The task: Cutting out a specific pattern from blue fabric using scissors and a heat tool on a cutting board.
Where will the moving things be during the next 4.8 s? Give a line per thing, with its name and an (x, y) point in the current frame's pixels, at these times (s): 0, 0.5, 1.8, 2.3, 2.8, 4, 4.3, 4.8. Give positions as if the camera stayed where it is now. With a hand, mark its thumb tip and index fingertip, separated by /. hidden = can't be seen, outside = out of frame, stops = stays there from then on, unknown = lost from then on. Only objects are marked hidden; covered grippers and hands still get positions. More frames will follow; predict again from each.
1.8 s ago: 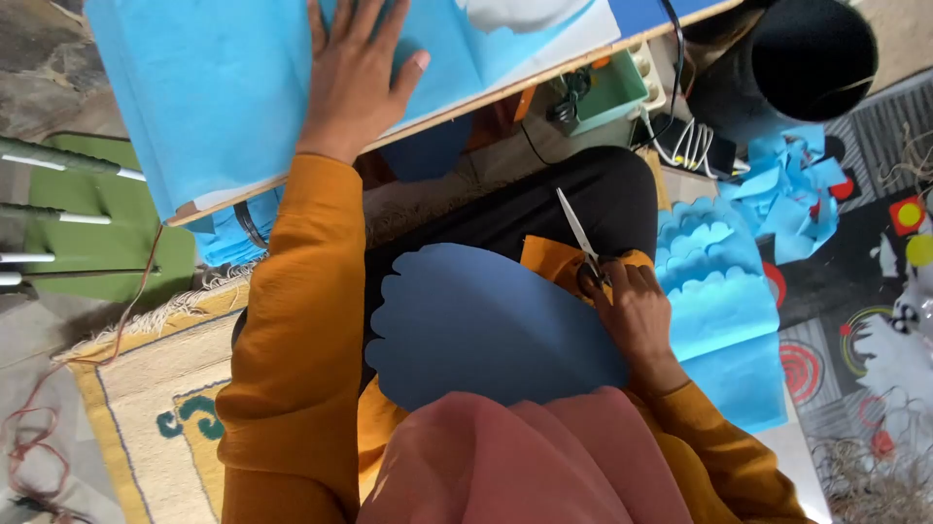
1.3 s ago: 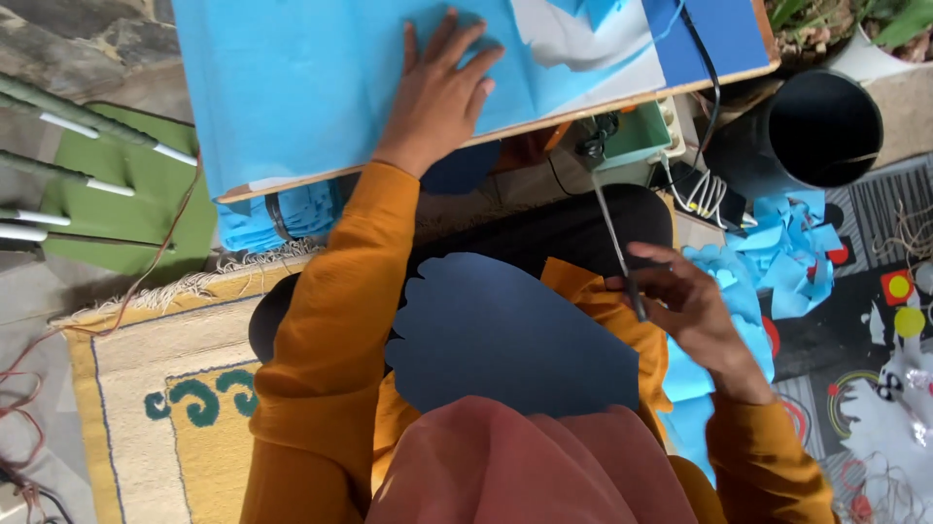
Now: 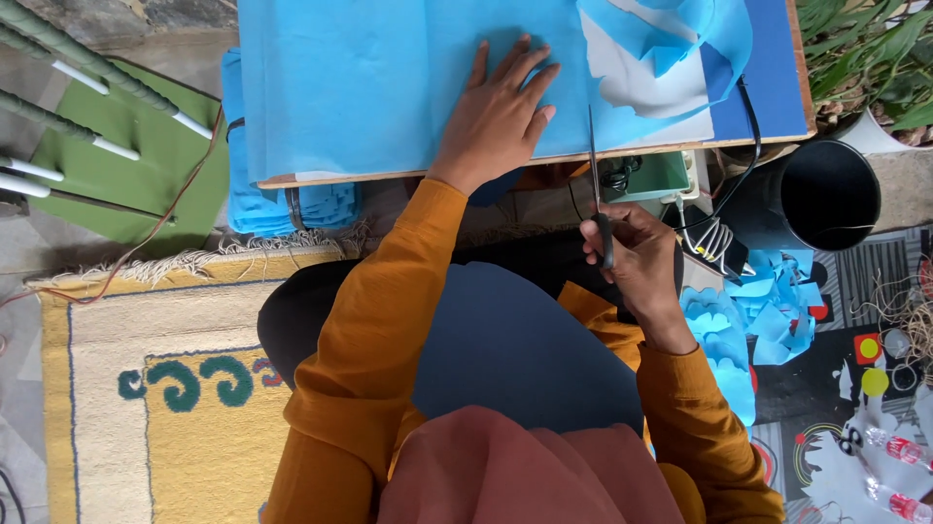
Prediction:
black-handled scissors: (599, 204) (598, 191) (596, 198) (605, 191) (601, 195) (603, 191) (611, 190) (630, 200)
light blue fabric sheet: (408, 80) (408, 80) (408, 80) (433, 95) (431, 99) (431, 140) (442, 144) (470, 144)
ragged light blue fabric offcut: (678, 47) (678, 47) (678, 47) (721, 46) (715, 47) (716, 72) (741, 64) (723, 54)
left hand: (551, 107)/(555, 68) (552, 115)/(557, 72) (529, 172)/(537, 188) (549, 166)/(532, 148) (567, 183)/(553, 166) (580, 221)/(572, 209) (592, 284)/(559, 321) (581, 47)/outside
right hand: (584, 226)/(590, 214) (582, 207)/(590, 210) (582, 214)/(587, 218) (587, 205)/(592, 217) (581, 208)/(590, 218) (585, 185)/(600, 210) (589, 191)/(619, 215) (612, 220)/(635, 229)

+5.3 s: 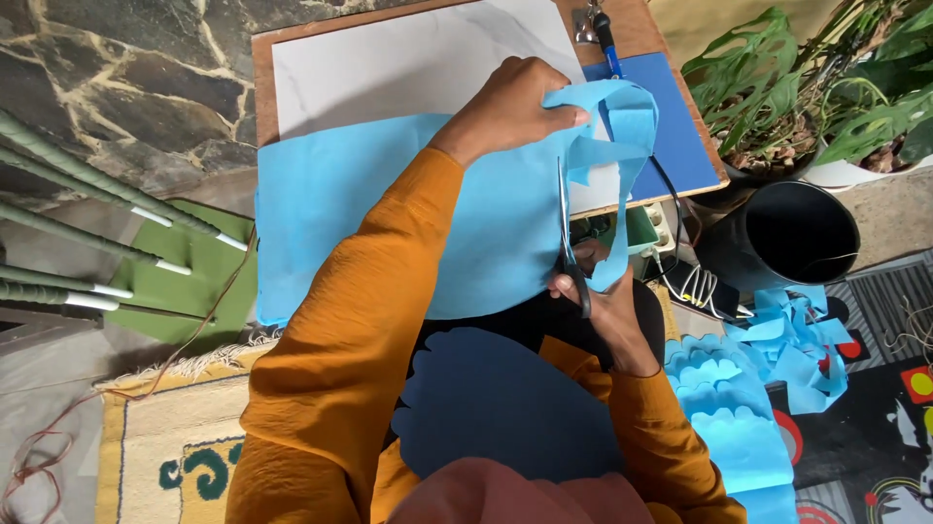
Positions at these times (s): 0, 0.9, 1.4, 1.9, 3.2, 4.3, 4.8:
black-handled scissors: (567, 250) (583, 260) (582, 262) (580, 260) (586, 256) (587, 271) (590, 277)
light blue fabric sheet: (445, 226) (446, 238) (446, 245) (432, 254) (439, 263) (437, 287) (438, 292)
ragged light blue fabric offcut: (620, 146) (634, 157) (638, 162) (640, 172) (642, 186) (644, 199) (641, 197)
left hand: (584, 116)/(530, 95) (602, 121)/(540, 101) (614, 111)/(547, 104) (572, 150)/(587, 110) (578, 197)/(618, 125) (589, 228)/(630, 172) (594, 239)/(606, 222)
right hand: (558, 279)/(572, 257) (561, 284)/(584, 265) (564, 286)/(588, 275) (563, 290)/(593, 292) (573, 296)/(579, 266) (570, 307)/(578, 267) (563, 317)/(574, 284)

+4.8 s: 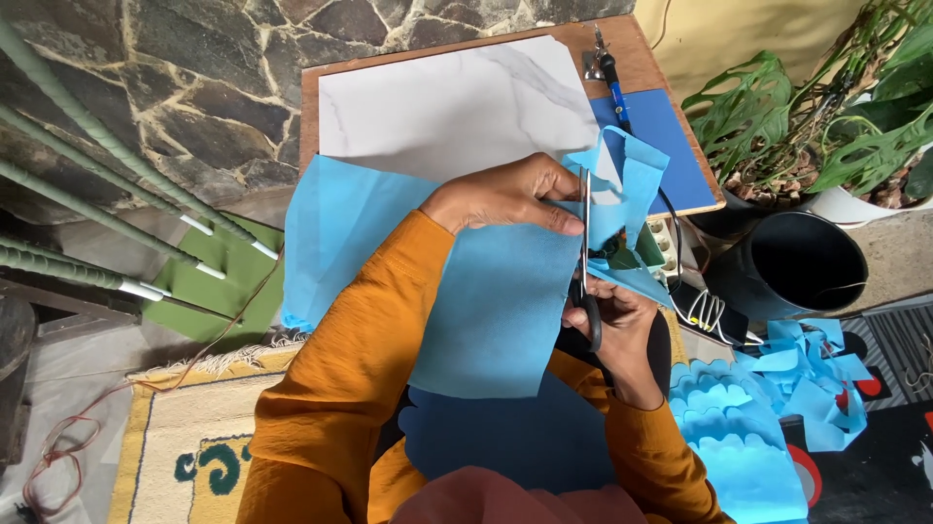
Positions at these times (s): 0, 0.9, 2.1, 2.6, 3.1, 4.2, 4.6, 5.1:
black-handled scissors: (585, 269) (565, 131) (495, 129) stops
light blue fabric sheet: (449, 277) (422, 278) (421, 279) (430, 284) (440, 246) (459, 232) (473, 202) (429, 209)
ragged light blue fabric offcut: (627, 196) (597, 208) (592, 307) (829, 360) (848, 349) hidden hidden hidden
left hand: (586, 233)/(598, 221) (547, 268)/(554, 270) (561, 232)/(581, 228) (627, 225)/(631, 221) (650, 167)/(643, 166) (373, 187)/(354, 154) (394, 178)/(373, 128) (434, 216)/(440, 179)
right hand: (561, 311)/(573, 282) (548, 143)/(578, 136) (595, 260)/(596, 258) outside (881, 306)/(908, 280) (539, 156)/(552, 146) (563, 124)/(571, 114) (559, 131)/(542, 128)

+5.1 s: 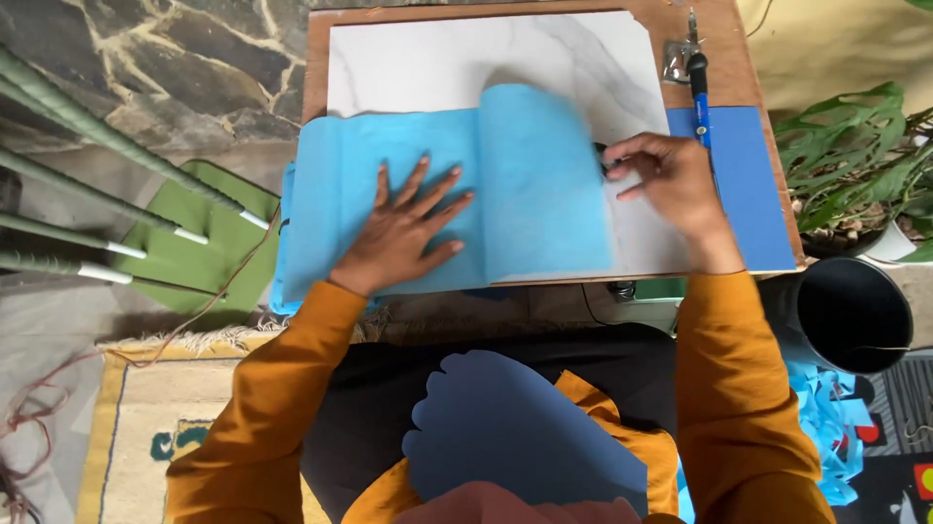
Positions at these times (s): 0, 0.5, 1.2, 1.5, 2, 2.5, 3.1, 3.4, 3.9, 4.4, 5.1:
black-handled scissors: (599, 157) (673, 169) (764, 184) (755, 184) (761, 191) stops
light blue fabric sheet: (445, 196) (447, 198) (467, 184) (478, 180) stops
dark blue scalloped petal template: (518, 434) (518, 434) (518, 434) (518, 434) (518, 434) (518, 434) (518, 434) (518, 434) (525, 470) (536, 446) (513, 173)
left hand: (462, 246)/(473, 200) (487, 251)/(498, 207) (558, 228)/(571, 180) (567, 225)/(582, 183) (579, 228)/(594, 183) (584, 227)/(594, 181) (591, 224)/(604, 172) (584, 313)/(595, 265) (444, 425)/(426, 407) (404, 435)/(408, 444) (408, 161)/(396, 134)
right hand: (628, 158)/(608, 151) (606, 175)/(602, 152) (782, 224)/(775, 200) (761, 225)/(766, 202) (676, 232)/(688, 203) (636, 250)/(647, 206) (683, 275)/(697, 220) (766, 401)/(757, 374) (630, 476)/(638, 472) (675, 508)/(695, 454) (650, 151)/(663, 143)

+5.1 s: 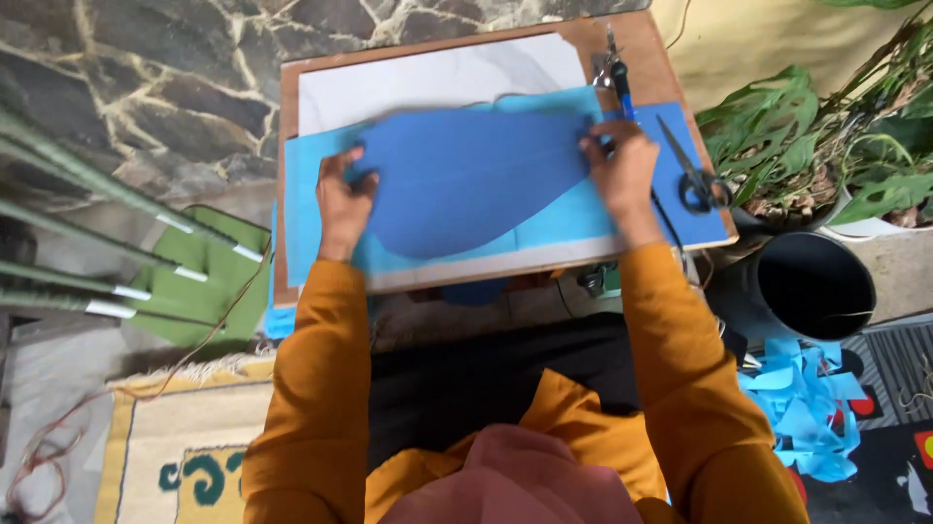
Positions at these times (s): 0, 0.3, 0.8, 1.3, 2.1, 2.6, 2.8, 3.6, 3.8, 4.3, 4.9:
dark blue scalloped petal template: (469, 178) (474, 174) (489, 175) (486, 175) (491, 173) (491, 174) (487, 178) (474, 177) stops
left hand: (372, 175)/(358, 151) (373, 176)/(363, 153) (379, 177)/(380, 166) (382, 179)/(380, 170) (398, 179)/(384, 172) (400, 178)/(386, 169) (396, 178)/(386, 170) (542, 196)/(555, 163) stops
right hand: (583, 143)/(592, 134) (553, 178)/(555, 160) (562, 176)/(571, 164) (567, 180)/(573, 169) (569, 179)/(574, 167) (567, 182)/(574, 169) (566, 182)/(573, 170) (676, 190)/(672, 175) (633, 203)/(630, 189) (603, 209)/(605, 201) (612, 177)/(614, 153)

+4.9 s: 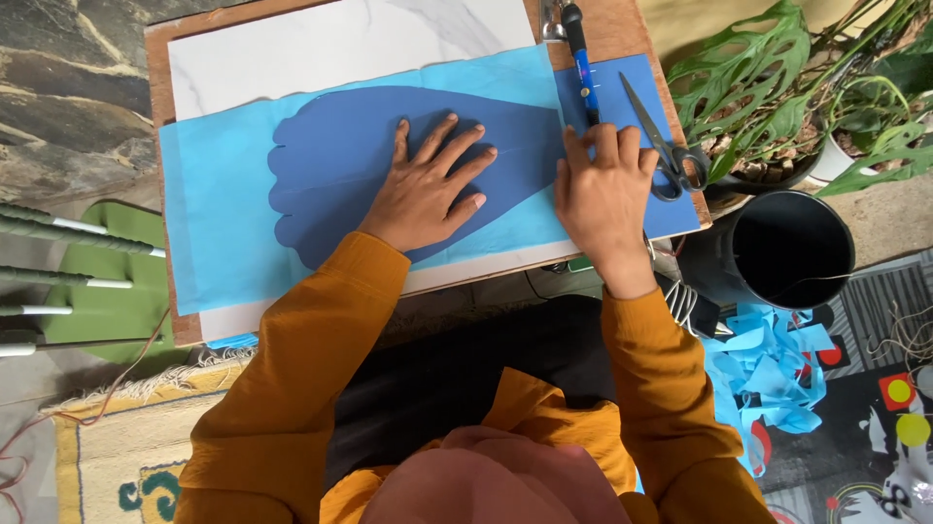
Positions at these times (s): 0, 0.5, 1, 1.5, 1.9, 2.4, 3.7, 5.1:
blue and black soldering iron: (580, 54) (580, 54) (580, 54) (580, 54) (580, 54) (580, 54) (574, 33) (635, 136)
left hand: (480, 195)/(495, 153) (479, 195)/(494, 155) (480, 195)/(495, 154) (478, 195)/(493, 155) (474, 192)/(490, 150) (478, 192)/(489, 145) (507, 185)/(513, 141) (509, 190)/(511, 140)
right hand: (564, 166)/(565, 137) (569, 161)/(570, 137) (594, 178)/(564, 168) (579, 183)/(554, 172) (569, 184)/(549, 169) (555, 191)/(548, 165) (598, 66)/(580, 71) (611, 132)/(629, 117)

